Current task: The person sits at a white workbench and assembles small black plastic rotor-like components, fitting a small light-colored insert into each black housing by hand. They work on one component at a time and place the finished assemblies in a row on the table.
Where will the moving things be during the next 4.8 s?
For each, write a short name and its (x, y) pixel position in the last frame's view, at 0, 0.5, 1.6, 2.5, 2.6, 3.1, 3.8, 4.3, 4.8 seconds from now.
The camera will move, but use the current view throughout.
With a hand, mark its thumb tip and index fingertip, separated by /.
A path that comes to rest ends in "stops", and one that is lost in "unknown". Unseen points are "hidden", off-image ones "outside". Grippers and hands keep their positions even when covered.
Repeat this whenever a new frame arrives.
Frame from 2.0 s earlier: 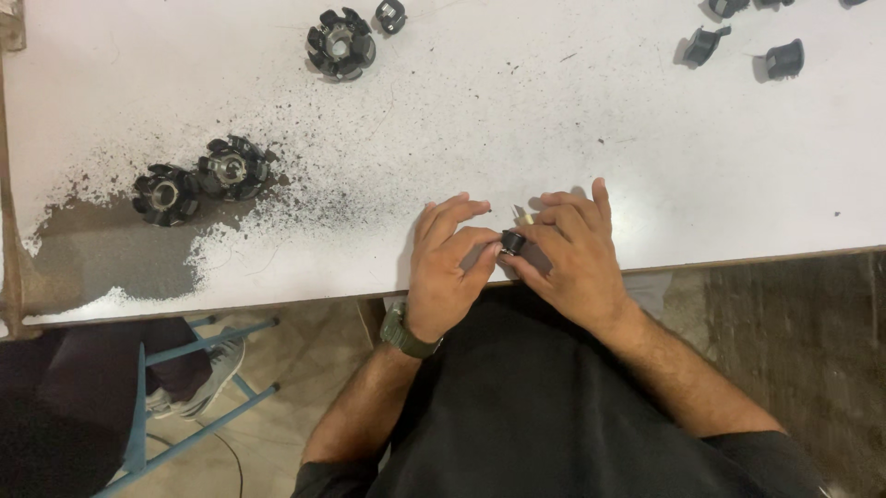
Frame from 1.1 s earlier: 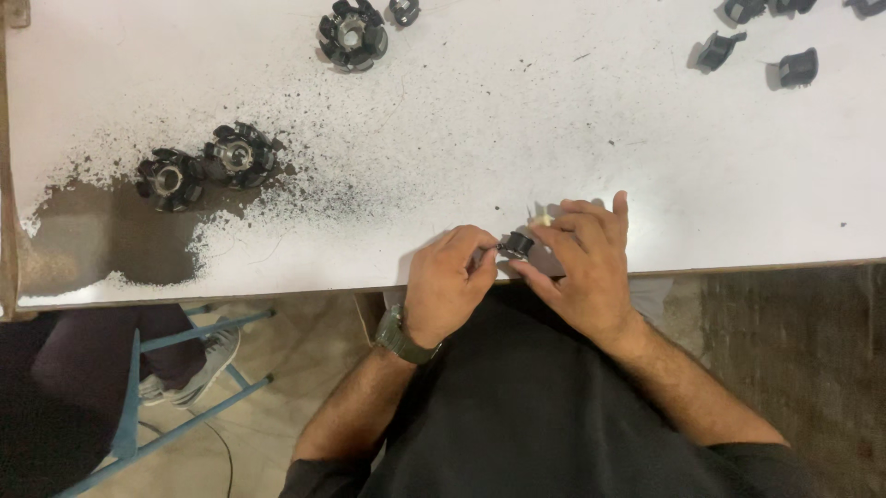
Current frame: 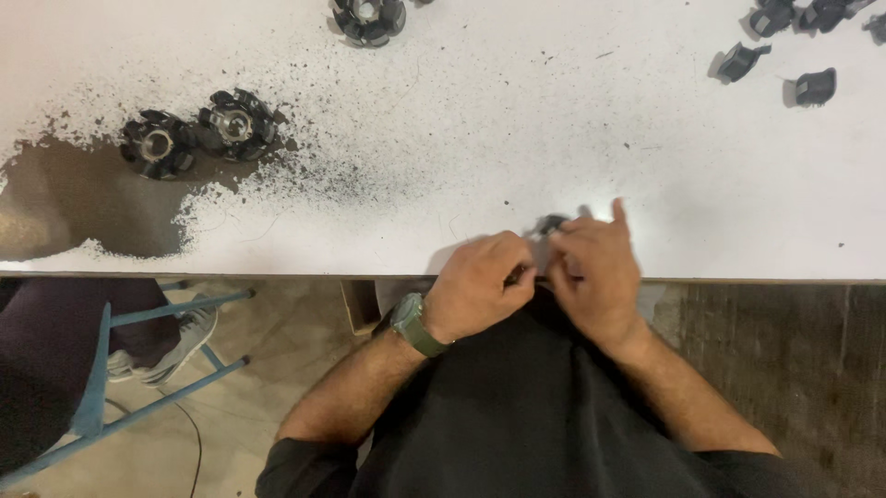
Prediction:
small blade with taped handle: (579, 240) (614, 200) (569, 243) (554, 278) (556, 279) (564, 260) (577, 229) (551, 237) (552, 231)
small black plastic bobbin: (551, 225) (747, 85) stops
small black plastic bobbin: hidden hidden (545, 243) (544, 241) (543, 241) (540, 239) (556, 255) (534, 262) (540, 253)
left hand: (529, 266)/(523, 254) outside (522, 258)/(522, 251) (528, 255)/(528, 249) (522, 255)/(523, 248) (520, 256)/(521, 248) (517, 273)/(518, 208) (519, 260)/(518, 251) (512, 265)/(511, 253)
right hand: (563, 243)/(569, 233) (619, 215)/(623, 202) (553, 263)/(562, 254) (547, 272)/(553, 265) (547, 271)/(553, 265) (543, 267)/(546, 265) (543, 270)/(562, 239) (533, 276)/(541, 248) (527, 270)/(543, 244)

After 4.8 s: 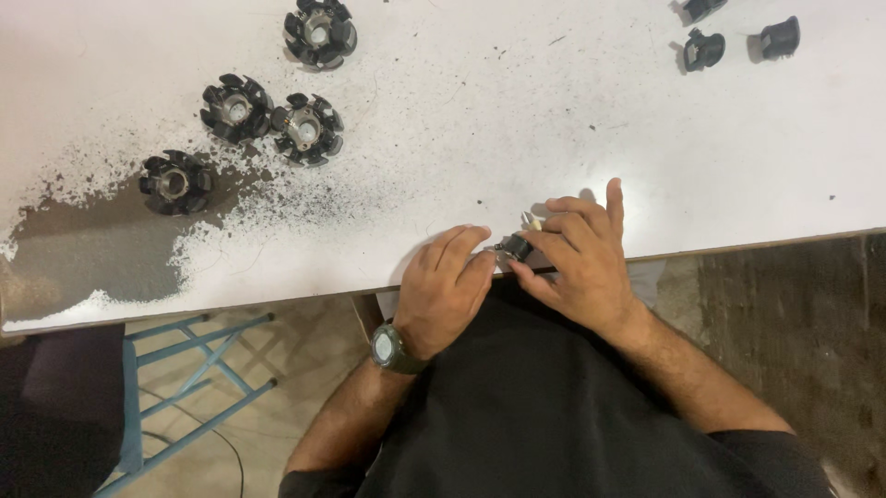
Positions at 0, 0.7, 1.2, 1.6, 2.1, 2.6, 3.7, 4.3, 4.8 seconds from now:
small blade with taped handle: (533, 223) (532, 223) (543, 240) (537, 277) (581, 174) (629, 63) outside outside (445, 351)
left hand: (494, 262)/(491, 251) (489, 256)/(485, 247) (501, 262)/(488, 259) (505, 266)/(493, 262) (511, 265)/(504, 254) (442, 238)/(438, 236) (398, 213)/(391, 215) (437, 287)/(429, 287) (350, 108)/(259, 72)
right hand: (514, 264)/(525, 237) (518, 267)/(524, 237) (527, 267)/(530, 249) (531, 271)/(531, 262) (536, 262)/(535, 251) (646, 70)/(648, 47) outside outside (457, 355)/(455, 349)

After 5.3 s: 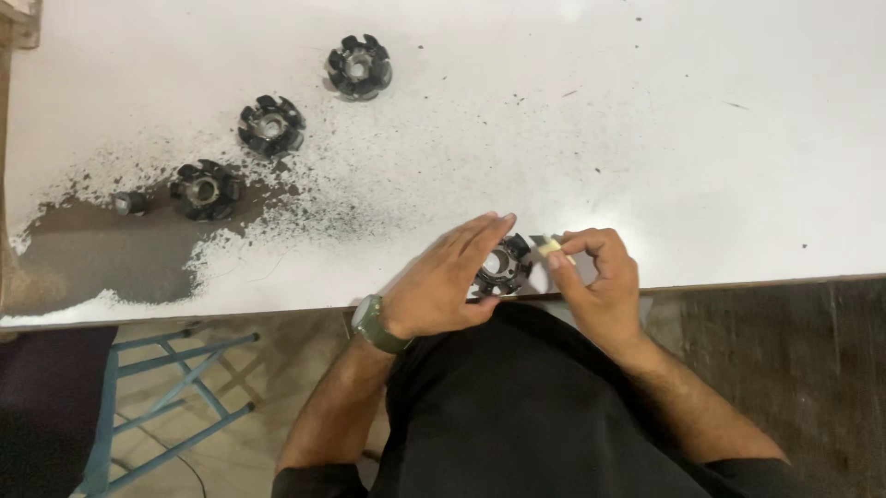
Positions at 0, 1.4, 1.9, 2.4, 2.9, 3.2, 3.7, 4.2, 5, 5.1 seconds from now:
small blade with taped handle: (550, 248) (539, 287) (536, 284) (538, 284) (543, 274) (542, 273) (533, 284) (529, 286) (599, 227) (603, 232)
black lobed rotor with metal hub: (498, 264) (501, 267) (500, 269) (500, 268) (503, 270) (504, 270) (505, 275) (503, 278) (667, 145) (667, 145)
black lobed rotor with metal hub: (359, 66) (359, 66) (359, 66) (359, 66) (359, 66) (359, 66) (359, 66) (359, 66) (364, 70) (368, 84)
left hand: (492, 300)/(508, 214) (502, 274)/(498, 259) (508, 275)/(503, 267) (502, 273)/(497, 269) (498, 261)/(498, 247) (497, 278)/(499, 263) (494, 264)/(491, 252) (491, 274)/(488, 261) (398, 101)/(377, 45) (395, 119)/(386, 38)
right hand: (556, 258)/(569, 250) (529, 284)/(531, 270) (526, 281)/(528, 268) (529, 280)/(529, 269) (531, 271)/(536, 259) (528, 271)/(533, 256) (520, 281)/(524, 270) (518, 282)/(522, 275) (599, 234)/(605, 223) (600, 237)/(609, 225)

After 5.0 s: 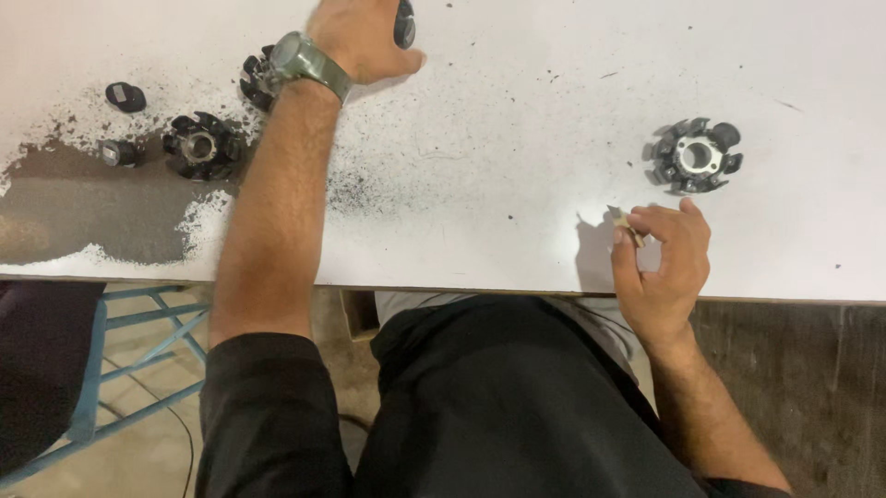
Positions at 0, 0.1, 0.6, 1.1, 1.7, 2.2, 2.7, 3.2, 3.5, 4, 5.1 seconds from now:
small blade with taped handle: (624, 224) (628, 230) (575, 257) (557, 264) (555, 262) (557, 265) (560, 253) (559, 244) (548, 262) (548, 265) (651, 209)
black lobed rotor with metal hub: (383, 24) (387, 39) (524, 244) (520, 246) (521, 248) (522, 248) (515, 245) (518, 251) (522, 252) (521, 255) (662, 181)
black lobed rotor with metal hub: (264, 79) (264, 79) (264, 79) (264, 79) (264, 79) (264, 79) (264, 79) (264, 79) (264, 79) (264, 79) (402, 148)
left hand: (418, 62)/outside (413, 84)/outside (535, 288)/(531, 215) (519, 251)/(516, 236) (527, 257)/(524, 245) (521, 248)/(518, 239) (517, 239)/(520, 217) (519, 250)/(523, 234) (513, 241)/(513, 226) (505, 251)/(508, 233) (428, 190)/(404, 83)
right hand: (623, 231)/(632, 221) (623, 234)/(636, 223) (572, 264)/(588, 252) (544, 263)/(553, 245) (545, 260)/(546, 243) (547, 260)/(548, 246) (548, 250)/(555, 236) (543, 247)/(549, 229) (535, 261)/(541, 246) (532, 258)/(541, 249) (641, 210)/(658, 198)

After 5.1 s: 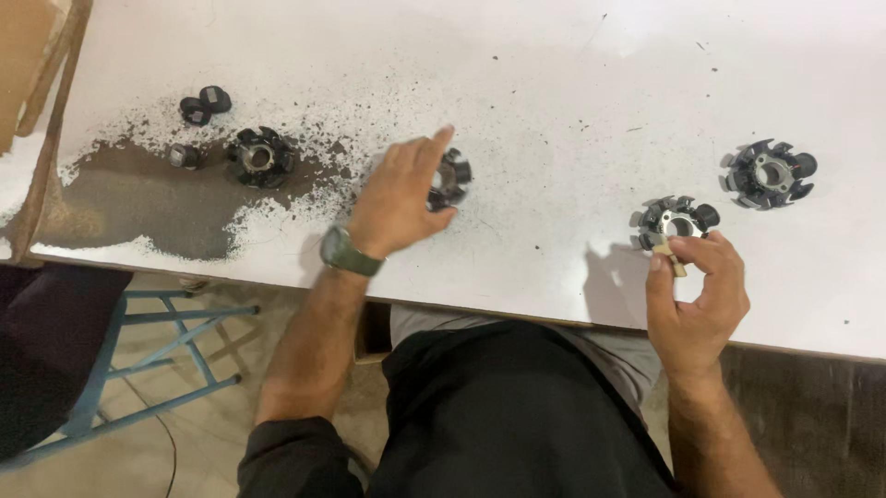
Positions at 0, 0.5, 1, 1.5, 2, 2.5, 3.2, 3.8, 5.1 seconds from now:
small blade with taped handle: (669, 255) (604, 281) (579, 292) (586, 287) (581, 290) (594, 279) (581, 290) (582, 290) (714, 243)
black lobed rotor with metal hub: (439, 180) (559, 270) (552, 273) (550, 273) (550, 276) (549, 276) (554, 281) (556, 282) (681, 250)
black lobed rotor with metal hub: (260, 158) (260, 158) (260, 158) (260, 158) (260, 158) (260, 158) (260, 158) (260, 158) (339, 168)
left hand: (459, 220)/(449, 124) (566, 304)/(571, 256) (546, 277)/(548, 263) (554, 277)/(549, 268) (550, 275)/(547, 266) (540, 269)/(542, 257) (539, 272)/(542, 256) (546, 273)/(540, 261) (355, 215)/(254, 132)
right hand: (659, 255)/(676, 245) (596, 285)/(606, 273) (568, 290)/(575, 276) (575, 285)/(579, 272) (574, 287)/(574, 276) (581, 275)/(590, 265) (567, 286)/(574, 274) (571, 286)/(577, 274) (714, 262)/(722, 252)

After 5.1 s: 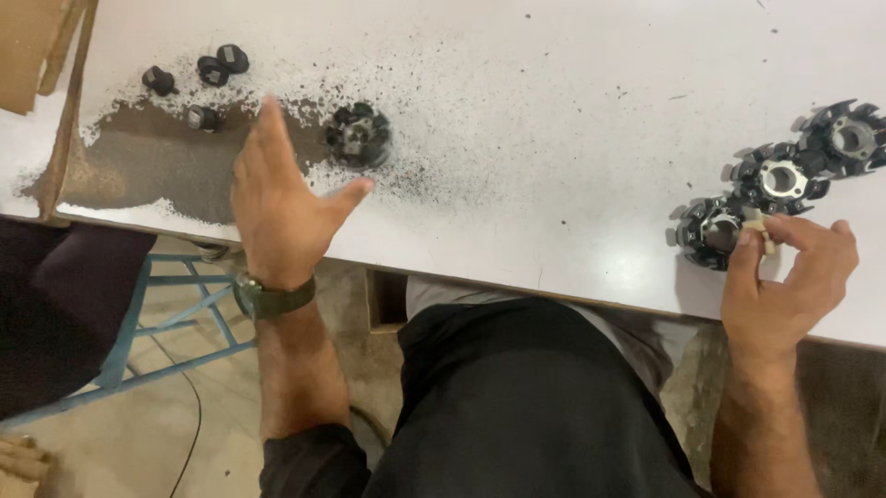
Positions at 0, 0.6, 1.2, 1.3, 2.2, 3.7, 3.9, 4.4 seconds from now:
small blade with taped handle: (757, 228) (650, 269) (622, 287) (621, 289) (624, 286) (615, 285) (617, 287) hidden
black lobed rotor with metal hub: (357, 136) (596, 260) (594, 263) (594, 265) (593, 264) (599, 272) stops
left hand: (373, 186)/(270, 95) (597, 304)/(605, 224) (584, 271)/(585, 251) (583, 270)/(585, 252) (585, 265)/(584, 254) (581, 256)/(586, 239) (575, 261)/(583, 242) (575, 265)/(580, 249)
right hand: (755, 249)/(766, 238) (644, 275)/(664, 265) (610, 281)/(621, 269) (608, 280)/(618, 269) (612, 281)/(622, 268) (596, 278)/(613, 266) (599, 280)/(612, 267) (597, 276)/(602, 265)

